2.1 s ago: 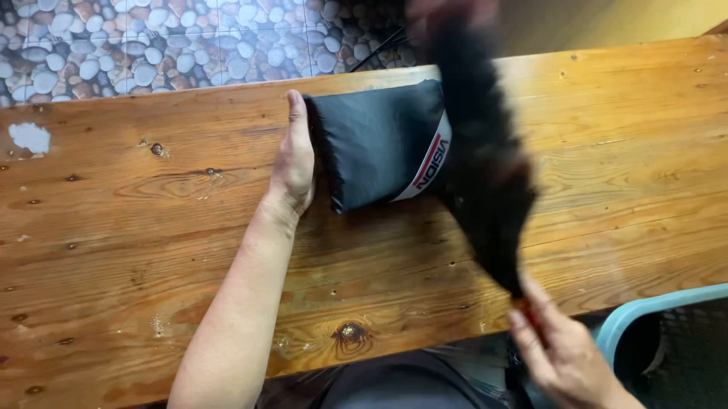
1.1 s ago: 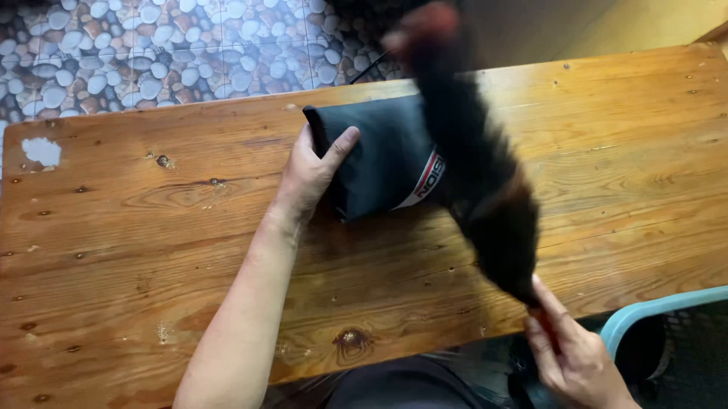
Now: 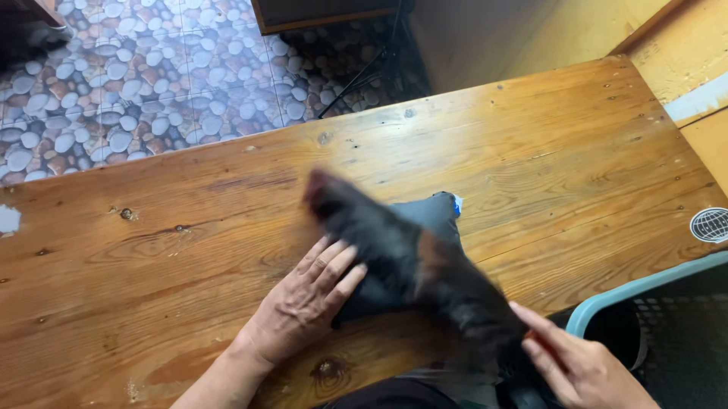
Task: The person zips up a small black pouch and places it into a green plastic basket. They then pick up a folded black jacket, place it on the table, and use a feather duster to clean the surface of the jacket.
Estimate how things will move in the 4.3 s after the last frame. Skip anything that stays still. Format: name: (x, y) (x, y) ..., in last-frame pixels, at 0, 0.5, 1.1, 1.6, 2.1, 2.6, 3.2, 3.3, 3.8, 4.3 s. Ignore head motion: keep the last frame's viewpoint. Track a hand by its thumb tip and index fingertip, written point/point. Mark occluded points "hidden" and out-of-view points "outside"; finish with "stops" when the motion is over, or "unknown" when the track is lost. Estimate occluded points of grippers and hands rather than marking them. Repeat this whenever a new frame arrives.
black zip pouch with VISION stripe: (412, 241) (402, 255) (354, 191) (347, 183) (358, 204) (358, 208) (363, 210) (364, 207) (437, 231) (687, 331)
feather duster with orange handle: (438, 278) (519, 213) (419, 239) (453, 202) (561, 144) (606, 132) stops
left hand: (332, 297)/(369, 274) (331, 277)/(366, 264) (297, 166)/(302, 153) (293, 169)/(302, 152) (298, 175)/(314, 163) (294, 181)/(308, 160) (301, 173)/(328, 181) (301, 172)/(326, 182) (359, 202)/(376, 204) (622, 307)/(613, 301)
right hand: (535, 349)/(524, 302) (558, 313)/(561, 279) (488, 357)/(486, 307) (501, 325)/(501, 277) (578, 222)/(597, 205) (537, 178)/(552, 147) (407, 188)/(400, 171) (403, 189)/(398, 170) (492, 203)/(464, 190) outside/(699, 274)

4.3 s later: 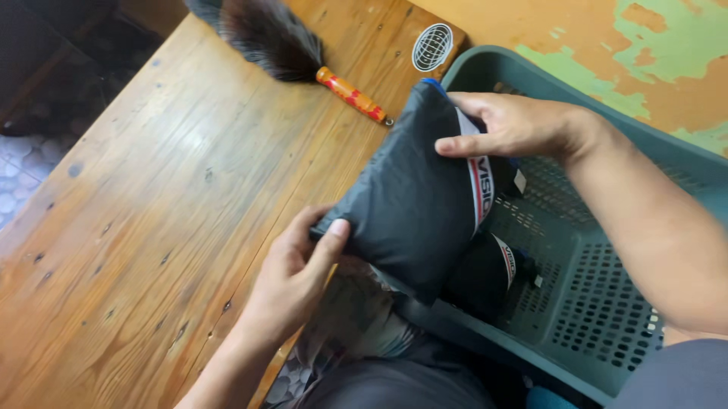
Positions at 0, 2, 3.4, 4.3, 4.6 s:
left hand: (345, 226)/(353, 214) outside outside outside outside
right hand: (440, 145)/(414, 121) (368, 91)/(369, 75) outside outside outside

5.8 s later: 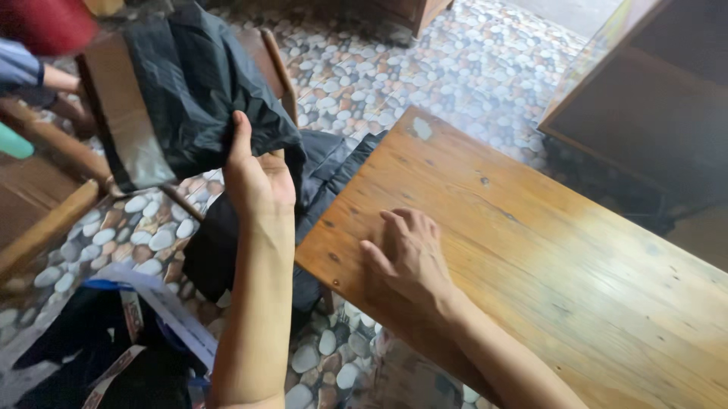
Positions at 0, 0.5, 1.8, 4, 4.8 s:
folded black jacket with reflective strip: (210, 97) (387, 58) (624, 297) (651, 307) (644, 297)
left hand: (239, 107)/(234, 107) (523, 115)/(448, 54) (457, 185)/(449, 163) (508, 172)/(498, 166) (515, 194)/(505, 172)
right hand: (364, 251)/(382, 214) (373, 209)/(422, 152) outside outside outside

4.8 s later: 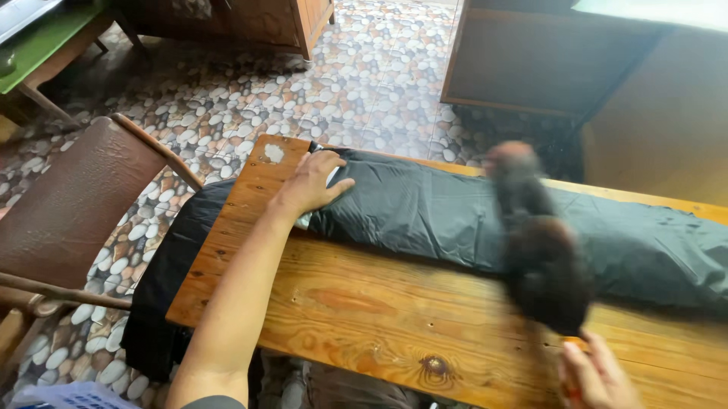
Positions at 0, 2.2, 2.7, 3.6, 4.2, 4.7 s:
feather duster with orange handle: (546, 273) outside (707, 284) (449, 261) outside (665, 307)
folded black jacket with reflective strip: (500, 225) (518, 268) (536, 256) stops
left hand: (353, 179)/(346, 163) (447, 356)/(433, 349) (450, 284)/(450, 228) (356, 230)/(341, 183) (358, 233)/(342, 185) (355, 216)/(338, 180)
right hand: (568, 349)/(562, 335) outside (698, 361)/(706, 347) (494, 369)/(499, 326) (687, 408)/outside (595, 375)/(610, 360)

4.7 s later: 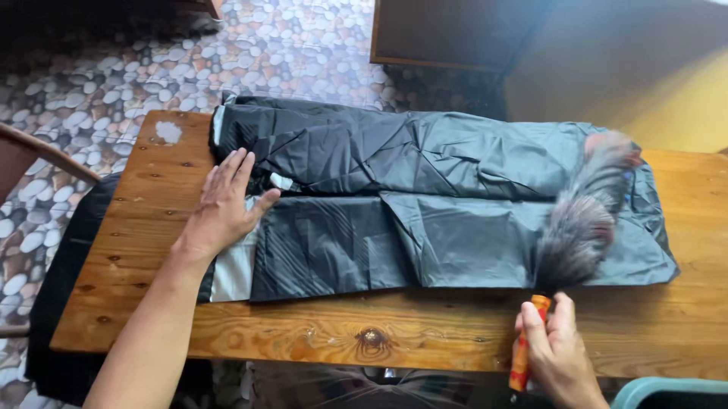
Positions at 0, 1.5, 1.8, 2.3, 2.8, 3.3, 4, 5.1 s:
feather duster with orange handle: (572, 244) (634, 279) (690, 272) (584, 250) (463, 217) (441, 227) (488, 231) (594, 253)
folded black jacket with reflective strip: (427, 202) (407, 199) (423, 201) (422, 202) (423, 196) stops
left hand: (275, 193)/(252, 154) (414, 122)/(412, 114) (431, 145)/(437, 138) (409, 297)/(403, 230) (325, 266)/(295, 212) (289, 222)/(255, 188) (284, 215)/(248, 183) (312, 174)/(287, 149)
right hand: (519, 313)/(531, 296) (608, 357)/(622, 337) (648, 355)/(660, 334) (581, 339)/(599, 301) (443, 316)/(460, 276) (424, 323)/(439, 273) (498, 330)/(507, 284) (579, 341)/(597, 309)

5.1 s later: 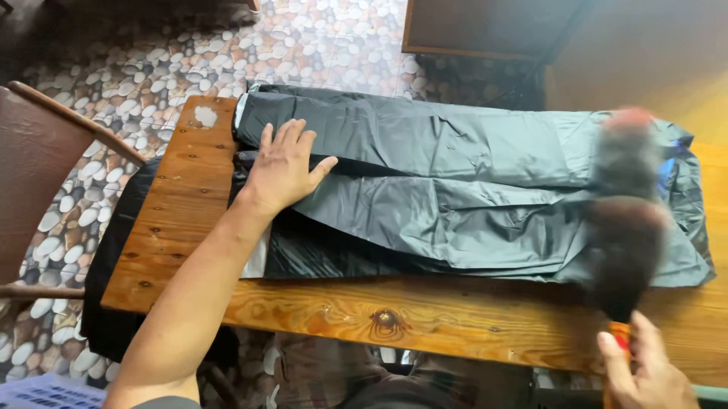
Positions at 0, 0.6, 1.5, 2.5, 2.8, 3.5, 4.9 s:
feather duster with orange handle: (623, 252) (613, 251) outside (616, 264) (392, 262) (553, 229) (588, 233)
left hand: (334, 160)/(312, 135) (429, 139)/(418, 119) (445, 191)/(450, 198) (372, 267)/(343, 206) (362, 261)/(341, 215) (361, 261)/(343, 214) (365, 155)/(351, 130)
right hand: (600, 343)/(624, 311) (607, 360)/(625, 318) (711, 374)/(699, 380) (573, 363)/(608, 319) (451, 374)/(450, 304) (554, 326)/(574, 278) (576, 328)/(601, 284)

